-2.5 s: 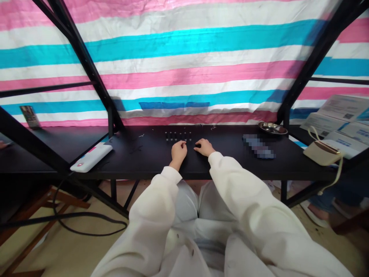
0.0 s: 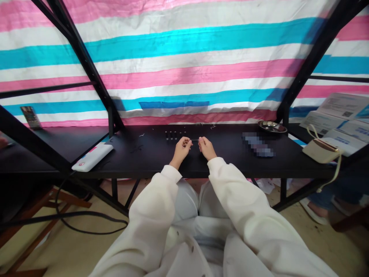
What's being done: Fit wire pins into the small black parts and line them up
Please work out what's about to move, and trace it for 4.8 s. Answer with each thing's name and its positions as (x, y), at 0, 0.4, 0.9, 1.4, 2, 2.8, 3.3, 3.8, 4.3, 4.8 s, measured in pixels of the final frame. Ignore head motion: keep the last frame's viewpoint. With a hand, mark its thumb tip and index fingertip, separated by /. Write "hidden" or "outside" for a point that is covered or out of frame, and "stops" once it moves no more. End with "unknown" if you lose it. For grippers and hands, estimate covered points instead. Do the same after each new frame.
small black part with metal ends: (195, 141) (194, 141) (193, 142) (192, 141) (193, 140) (211, 133) (213, 130) stops
right hand: (200, 138)/(200, 145) (199, 139)/(200, 146) (198, 139)/(198, 146) (196, 141)/(195, 140) (197, 143)/(195, 142) (209, 134)/(209, 135) (212, 133)/(213, 132) (213, 133)/(214, 133) (214, 136)/(215, 135) (213, 139)/(214, 139)

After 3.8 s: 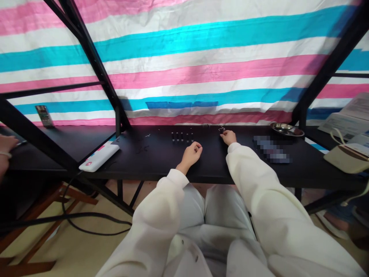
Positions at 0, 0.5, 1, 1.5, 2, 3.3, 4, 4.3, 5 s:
small black part with metal ends: (192, 137) (192, 137) (192, 137) (192, 137) (193, 136) (206, 143) (207, 143) (211, 140) (215, 143)
left hand: (201, 148)/(201, 149) (201, 149)/(201, 149) (195, 146)/(196, 147) (194, 146)/(188, 131) (193, 141)/(191, 131) (201, 142)/(201, 141) (198, 139)/(197, 140) (200, 142)/(197, 142) (196, 140)/(196, 142)
right hand: (221, 135)/(222, 135) (222, 138)/(223, 137) (221, 141)/(222, 141) (212, 144)/(210, 144) (211, 145)/(209, 145) (210, 141)/(210, 142) (209, 144)/(209, 143) (212, 143)/(211, 142) (209, 145)/(211, 147)

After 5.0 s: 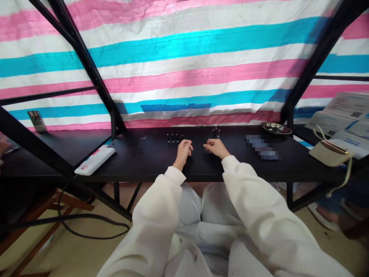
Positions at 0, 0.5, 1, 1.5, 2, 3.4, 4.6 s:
small black part with metal ends: (208, 143) (216, 135) stops
small black part with metal ends: (182, 137) (182, 137) (182, 137) (182, 137) (182, 137) (182, 138) (197, 145)
left hand: (191, 141)/(191, 143) (193, 143)/(193, 145) (194, 143)/(194, 146) (193, 143)/(194, 146) (194, 143)/(193, 146) (186, 142)/(181, 135) (195, 145)/(193, 143)
right hand: (203, 145)/(206, 147) (215, 138)/(216, 138) stops

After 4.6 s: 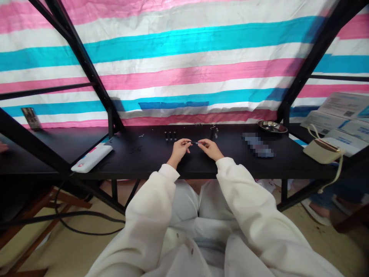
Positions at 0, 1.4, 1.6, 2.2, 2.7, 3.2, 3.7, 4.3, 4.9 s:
small black part with metal ends: (194, 143) (206, 140) (214, 136) stops
small black part with metal ends: (175, 136) (175, 136) (175, 136) (175, 136) (175, 136) (175, 136) (175, 135) (180, 137) (198, 143)
left hand: (192, 143)/(191, 142) (190, 143)/(188, 144) (188, 143)/(187, 144) (189, 144)/(188, 145) (190, 144)/(189, 145) (189, 144)/(188, 145) (179, 141)/(174, 132) (181, 137)/(182, 136) (197, 143)/(194, 142)
right hand: (198, 145)/(198, 143) (202, 143)/(204, 145) (213, 138)/(214, 139) (212, 139)/(213, 139) (216, 139)/(217, 140) (216, 140)/(220, 139) (207, 138)/(210, 141) (205, 139)/(208, 141) (202, 141)/(202, 142)

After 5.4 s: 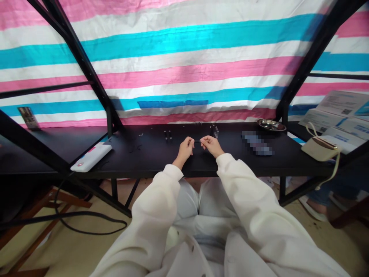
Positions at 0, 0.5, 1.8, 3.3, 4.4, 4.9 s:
small black part with metal ends: (197, 141) (195, 142) (196, 143) (215, 135) stops
right hand: (201, 139)/(202, 141) (200, 140)/(201, 141) (197, 146)/(197, 146) (215, 139)/(215, 139) (216, 139)/(219, 139) (209, 140)/(210, 143)

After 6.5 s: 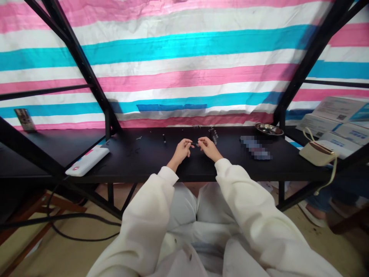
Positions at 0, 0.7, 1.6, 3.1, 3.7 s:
small black part with metal ends: (194, 145) (195, 147) (193, 147) (200, 145) (213, 141)
right hand: (199, 142)/(198, 141) (198, 143)/(200, 146) (196, 145)/(197, 147) (199, 145)/(200, 145) (212, 142)/(212, 143)

